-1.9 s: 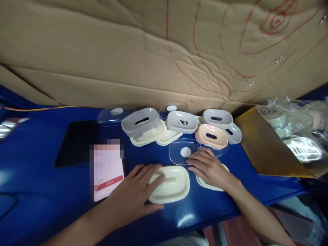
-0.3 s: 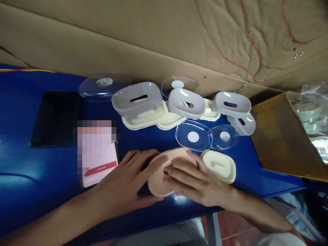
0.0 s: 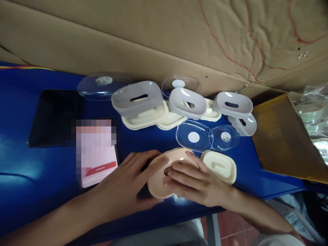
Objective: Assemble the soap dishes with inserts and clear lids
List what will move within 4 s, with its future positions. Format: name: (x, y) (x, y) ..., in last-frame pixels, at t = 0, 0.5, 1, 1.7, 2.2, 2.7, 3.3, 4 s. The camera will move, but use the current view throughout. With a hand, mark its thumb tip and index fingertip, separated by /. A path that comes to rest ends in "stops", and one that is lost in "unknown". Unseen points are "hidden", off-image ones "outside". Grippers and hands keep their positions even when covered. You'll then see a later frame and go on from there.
peach slotted soap dish insert: (172, 172) (169, 174) (169, 174) (168, 173) (171, 172) (154, 152) stops
cream soap dish base: hidden hidden hidden (168, 173) (171, 171) (155, 153) stops
cream soap dish base: (219, 167) (219, 167) (219, 167) (219, 167) (235, 166) (204, 171) (194, 178) (194, 180)
clear lid with round sticker: (194, 137) (194, 137) (194, 137) (194, 137) (194, 137) (194, 137) (218, 159) (198, 143)
small clear lid with sticker: (225, 137) (225, 137) (225, 137) (225, 137) (225, 137) (225, 137) (225, 137) (225, 145)
left hand: (155, 190)/(166, 158) (158, 189)/(169, 163) (163, 195)/(170, 167) (149, 179)/(151, 145) (173, 207)/(181, 176) (162, 186)/(174, 171) (174, 191)/(183, 192) (176, 194)/(183, 190)
right hand: (176, 190)/(166, 184) (176, 190)/(164, 187) (182, 188)/(171, 181) (179, 188)/(169, 180) (202, 176)/(193, 168) (213, 187)/(204, 176) (239, 175)/(230, 170) (239, 154)/(224, 139)

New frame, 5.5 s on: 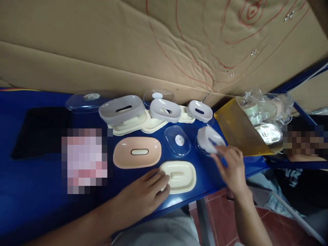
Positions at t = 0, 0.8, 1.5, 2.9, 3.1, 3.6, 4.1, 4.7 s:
peach slotted soap dish insert: (137, 152) (137, 152) (137, 152) (138, 152) (139, 155) (139, 157) (140, 155) (148, 151)
small grey slotted insert: (211, 140) (178, 178) (177, 182) (195, 177) (195, 177) (195, 177) (195, 177) (188, 166)
clear lid with round sticker: (178, 141) (178, 141) (178, 141) (158, 147) (141, 153) (139, 155) (141, 155) (148, 150)
small clear lid with sticker: (203, 148) (207, 145) (178, 179) (195, 176) (195, 176) (195, 176) (195, 176) (189, 164)
left hand: (161, 191)/(168, 189) (169, 197)/(173, 182) (170, 192)/(176, 172) (133, 166)/(133, 135) (135, 165)/(135, 134) (136, 169)/(137, 140) (136, 169)/(139, 142) (151, 165)/(156, 139)
right hand: (212, 155)/(212, 148) (205, 155)/(208, 138) (176, 200)/(172, 176) (164, 164)/(154, 146) (150, 167)/(135, 149) (149, 169)/(133, 155) (147, 171)/(132, 157) (187, 180)/(182, 156)

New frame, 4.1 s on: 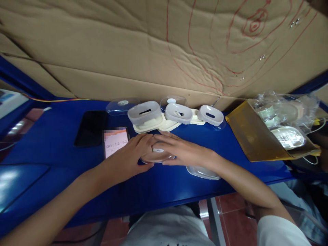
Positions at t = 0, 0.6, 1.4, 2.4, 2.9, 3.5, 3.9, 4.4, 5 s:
peach slotted soap dish insert: (156, 150) (163, 148) (199, 154) (207, 148) stops
small grey slotted insert: (203, 172) (199, 165) (222, 136) stops
large grey slotted insert: (145, 111) (145, 111) (145, 111) (163, 139) (164, 154) (164, 158) (162, 156) (162, 158) (161, 152)
cream soap dish base: (149, 124) (149, 124) (150, 124) (162, 160) (164, 159) (166, 159) (164, 158) (164, 159) (163, 153)
clear lid with round sticker: (157, 150) (163, 147) (200, 153) (207, 146) stops
small clear lid with sticker: (203, 171) (199, 163) (223, 134) stops
large clear lid with sticker: (122, 105) (122, 105) (122, 105) (122, 105) (122, 105) (122, 105) (122, 105) (123, 109) (162, 139)
left hand: (153, 161)/(156, 139) (164, 160)/(169, 137) (167, 134)/(170, 124) (158, 168)/(159, 148) (156, 169)/(168, 153) (157, 171)/(167, 151) (161, 171)/(168, 145) (156, 173)/(168, 148) (157, 165)/(159, 135)
right hand: (162, 163)/(151, 150) (197, 177)/(192, 154) (183, 168)/(178, 150) (175, 150)/(168, 150) (174, 164)/(169, 163) (173, 171)/(166, 168) (171, 166)/(165, 159) (127, 121)/(122, 108) (173, 155)/(169, 131)

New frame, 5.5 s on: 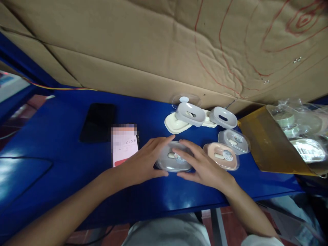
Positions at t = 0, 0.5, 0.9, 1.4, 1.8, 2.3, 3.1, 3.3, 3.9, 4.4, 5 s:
large grey slotted insert: (174, 157) (173, 159) (174, 163) (225, 183) (255, 179) (247, 178) stops
grey slotted insert: (191, 114) (191, 114) (191, 114) (191, 114) (191, 114) (190, 118) (175, 152) (175, 152) (175, 153) (172, 152) (172, 150)
cream soap dish base: (177, 123) (177, 123) (177, 123) (177, 123) (182, 129) (181, 155) (175, 155) (176, 155) (173, 156) hidden hidden
large clear lid with sticker: (176, 155) (174, 157) (175, 161) (226, 182) (257, 178) (250, 176) stops
clear lid with round sticker: (185, 100) (185, 100) (185, 100) (185, 100) (185, 100) (185, 100) (185, 100) (185, 101) (181, 122) (174, 147) (172, 148)
left hand: (167, 172)/(174, 137) (165, 172)/(176, 139) (162, 176)/(177, 144) (166, 163)/(176, 147) (174, 147)/(179, 134) (163, 160)/(165, 157) (166, 162)/(171, 144) (166, 165)/(171, 144) (164, 161)/(171, 141) (163, 162)/(161, 126) (163, 160)/(170, 134)
right hand: (179, 171)/(173, 151) (176, 172)/(170, 152) (177, 180)/(173, 158) (233, 200)/(233, 181) (233, 187)/(229, 176) (197, 130)/(189, 122) (180, 165)/(170, 157) (191, 117)/(185, 105) (182, 127)/(186, 110) (173, 159)/(170, 144) (180, 165)/(166, 153)

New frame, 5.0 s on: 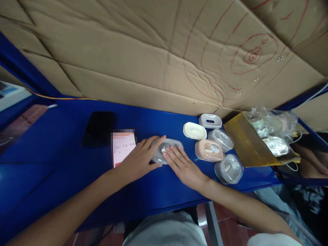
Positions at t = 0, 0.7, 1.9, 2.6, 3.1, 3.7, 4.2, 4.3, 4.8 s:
peach slotted soap dish insert: (209, 151) (209, 151) (209, 151) (209, 151) (209, 150) (194, 145) (175, 143) (170, 140) (164, 129)
grey slotted insert: (168, 152) (163, 151) (152, 117) stops
grey slotted insert: (210, 121) (210, 121) (207, 120) (170, 147) (171, 137) (190, 120) (193, 120) stops
cream soap dish base: (195, 131) (195, 131) (174, 150) (170, 147) (172, 137) (190, 122) (193, 120) stops
clear lid with round sticker: (211, 150) (211, 150) (211, 150) (211, 150) (210, 148) (195, 143) (176, 141) (170, 138) (165, 127)
clear lid with round sticker: (168, 150) (164, 149) (152, 114) stops
clear lid with round sticker: hidden hidden hidden (217, 124) (217, 124) (213, 124) (210, 125) (210, 124) (194, 142)
left hand: (160, 161)/(165, 137) (157, 162)/(164, 136) (163, 160)/(169, 151) (161, 161)/(164, 143) (157, 148)/(161, 147) (180, 136)/(185, 132) (171, 153)/(176, 147) (166, 150)/(170, 143) (161, 138)/(165, 131)
right hand: (175, 164)/(162, 153) (166, 163)/(156, 150) (209, 125)/(205, 123) (170, 161)/(161, 157) (207, 156)/(206, 141) (206, 128)/(205, 120) (208, 128)/(209, 118) (207, 129)/(208, 118) (195, 151)/(186, 134)

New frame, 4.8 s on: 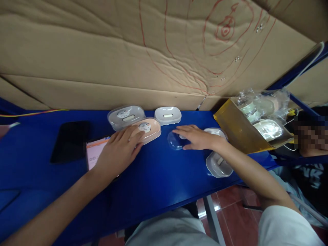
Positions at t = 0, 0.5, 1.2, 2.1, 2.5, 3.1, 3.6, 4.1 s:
peach slotted soap dish insert: (145, 131) (141, 133) (141, 133) (141, 133) (141, 133) (141, 133) (143, 132) (153, 131)
grey slotted insert: (168, 115) (171, 123) (178, 148) (170, 165) (169, 168) (170, 173) (177, 148) (186, 125)
cream soap dish base: (168, 116) (171, 124) (178, 148) hidden hidden hidden hidden hidden
clear lid with round sticker: (145, 128) (142, 130) (142, 130) (142, 130) (142, 130) (142, 130) (143, 130) (153, 129)
clear lid with round sticker: (179, 139) (167, 159) (176, 165) (170, 163) (171, 167) (172, 172) (177, 146) (188, 123)
left hand: (140, 141)/(144, 133) (161, 173)/(167, 165) (156, 185)/(170, 183) (155, 174)/(158, 162) (156, 180)/(162, 159) (154, 183)/(162, 166) (140, 145)/(139, 129) (143, 143)/(149, 130)
right hand: (183, 148)/(171, 131) (177, 135)/(169, 129) (181, 176)/(173, 161) (175, 180)/(165, 166) (175, 183)/(163, 176) (176, 188)/(165, 184) (179, 160)/(173, 150) (193, 136)/(187, 124)

